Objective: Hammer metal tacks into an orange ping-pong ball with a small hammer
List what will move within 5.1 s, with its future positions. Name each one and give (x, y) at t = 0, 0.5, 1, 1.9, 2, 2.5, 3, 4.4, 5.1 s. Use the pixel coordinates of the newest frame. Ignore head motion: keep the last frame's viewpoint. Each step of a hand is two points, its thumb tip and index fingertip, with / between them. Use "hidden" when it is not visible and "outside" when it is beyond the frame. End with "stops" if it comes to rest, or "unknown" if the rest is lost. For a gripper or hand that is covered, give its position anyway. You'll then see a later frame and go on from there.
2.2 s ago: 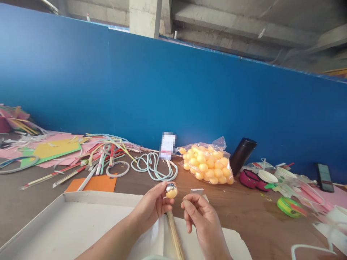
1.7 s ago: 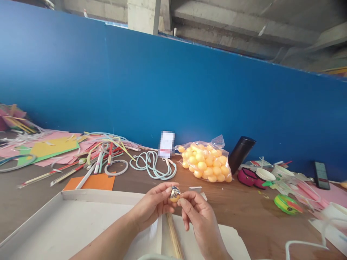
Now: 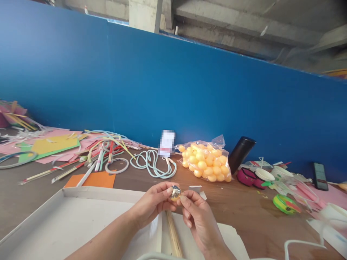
tack-studded orange ping-pong ball: (175, 193) (175, 194) (175, 194) (175, 194) (175, 194) (175, 193) (166, 180) (158, 174) (159, 174)
small wooden-handled hammer: (173, 229) (173, 229) (173, 229) (173, 229) (173, 229) (173, 229) (169, 220) (179, 193) (177, 194)
left hand: (172, 189)/(179, 187) (172, 189)/(179, 188) (172, 190)/(179, 188) (172, 189)/(180, 188) (172, 190)/(179, 189) (172, 189)/(179, 187) (161, 177)/(167, 175) (156, 172)/(157, 172) (157, 172)/(158, 170)
right hand: (183, 195)/(183, 199) (184, 195)/(183, 200) (183, 195)/(184, 200) (182, 197)/(184, 200) (181, 197)/(183, 200) (181, 194)/(182, 199) (173, 228)/(175, 221) (180, 201)/(179, 187) (179, 201)/(177, 189)

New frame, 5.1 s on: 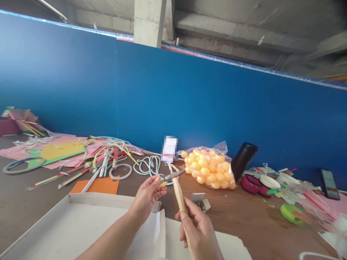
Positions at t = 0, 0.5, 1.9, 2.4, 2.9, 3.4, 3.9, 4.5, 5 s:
left hand: (161, 179)/(161, 177) (158, 178)/(161, 176) (159, 179)/(161, 173) (161, 178)/(163, 170) stops
right hand: (182, 209)/(180, 196) (186, 206)/(185, 193) (181, 212)/(180, 196) (185, 210)/(184, 194) (185, 209)/(185, 193) (185, 210)/(184, 195) (188, 209)/(188, 193) (186, 210)/(186, 194) (189, 209)/(189, 193)

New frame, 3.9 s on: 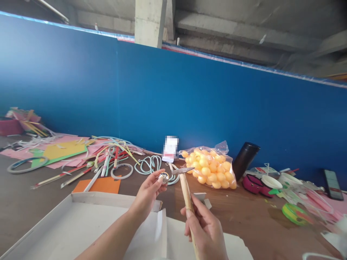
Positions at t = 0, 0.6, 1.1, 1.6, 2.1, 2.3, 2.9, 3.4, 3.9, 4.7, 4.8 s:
small wooden-handled hammer: (188, 198) (185, 199) (188, 198) (183, 200) (183, 200) (184, 199) (182, 200) (180, 201) (181, 201) (176, 220) (176, 222)
left hand: (162, 178)/(164, 171) (162, 179)/(163, 171) (165, 180)/(165, 170) (165, 180)/(165, 172) (166, 183)/(166, 172) (166, 183)/(165, 172) (167, 185)/(165, 175) (165, 184)/(164, 173) (164, 185)/(164, 173) (162, 180)/(160, 172) (163, 181)/(161, 173)
right hand: (188, 208)/(189, 193) (186, 210)/(186, 194) (190, 208)/(190, 192) (185, 212)/(184, 195) (185, 211)/(184, 195) (187, 210)/(187, 193) (186, 212)/(186, 195) (184, 212)/(183, 196) (185, 211)/(185, 194) (178, 219)/(175, 210) (179, 218)/(175, 213)

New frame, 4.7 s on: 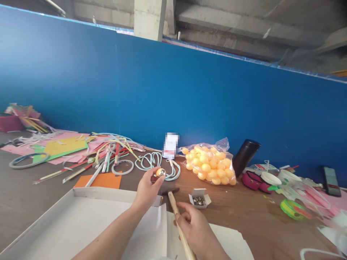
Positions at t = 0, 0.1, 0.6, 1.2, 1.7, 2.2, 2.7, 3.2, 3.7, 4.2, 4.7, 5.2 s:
tack-studded orange ping-pong ball: (160, 174) (161, 175) (164, 176) (166, 179) (167, 181) (168, 181) (173, 186) (177, 191) (178, 195) (179, 197) stops
small wooden-handled hammer: (177, 214) (176, 216) (177, 226) stops
metal tack: hidden hidden hidden hidden hidden hidden (197, 193) (189, 196) (183, 196) hidden hidden hidden
left hand: (162, 176)/(160, 169) (163, 177)/(161, 169) (166, 180)/(163, 171) (169, 182)/(167, 174) (169, 184)/(168, 175) (170, 185)/(169, 175) (174, 190)/(175, 180) (177, 198)/(180, 183) (180, 202)/(184, 188) (180, 202)/(181, 189) (181, 204)/(182, 192) (182, 204)/(184, 193)
right hand: (178, 213)/(175, 205) (179, 212)/(176, 208) (207, 191)/(203, 190) (201, 198)/(199, 200) (199, 197)/(199, 202) (203, 190)/(200, 194) (201, 193)/(200, 192) (192, 194)/(191, 193) (187, 196)/(185, 195) (187, 197)/(187, 199) (187, 198)/(188, 201) (188, 199)/(189, 203)

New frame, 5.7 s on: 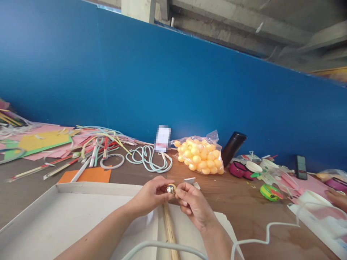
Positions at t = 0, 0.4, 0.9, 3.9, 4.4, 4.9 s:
right hand: (178, 189)/(179, 192) (176, 190)/(179, 192) (181, 185)/(181, 192) (183, 188)/(174, 186) (183, 189)/(177, 186) (183, 185)/(174, 183)

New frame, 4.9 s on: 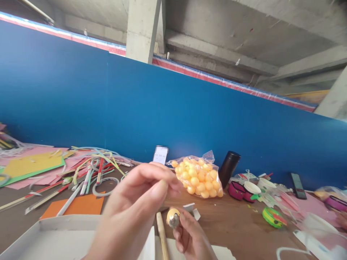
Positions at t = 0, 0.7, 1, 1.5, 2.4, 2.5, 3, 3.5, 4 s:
tack-studded orange ping-pong ball: (173, 218) (167, 220) (161, 210) (150, 197) (151, 198) (152, 198) (151, 201) (151, 200) (149, 198)
small wooden-handled hammer: (162, 234) (162, 234) (162, 234) (164, 234) (170, 216) (170, 216) (169, 217) (167, 219) (172, 215)
left hand: (157, 180)/(161, 175) (168, 229)/(171, 212) (161, 216)/(161, 203) (153, 201)/(151, 190) (154, 201)/(152, 191) (154, 202)/(153, 192) (154, 206)/(154, 193) (153, 206)/(154, 193) (152, 203)/(151, 192)
right hand: (182, 213)/(174, 211) (171, 218)/(167, 217) (173, 217)/(168, 218) (169, 253)/(162, 242) (172, 232)/(172, 212) (173, 232)/(171, 212) (171, 234)/(171, 212) (170, 236)/(169, 213) (174, 229)/(174, 210)

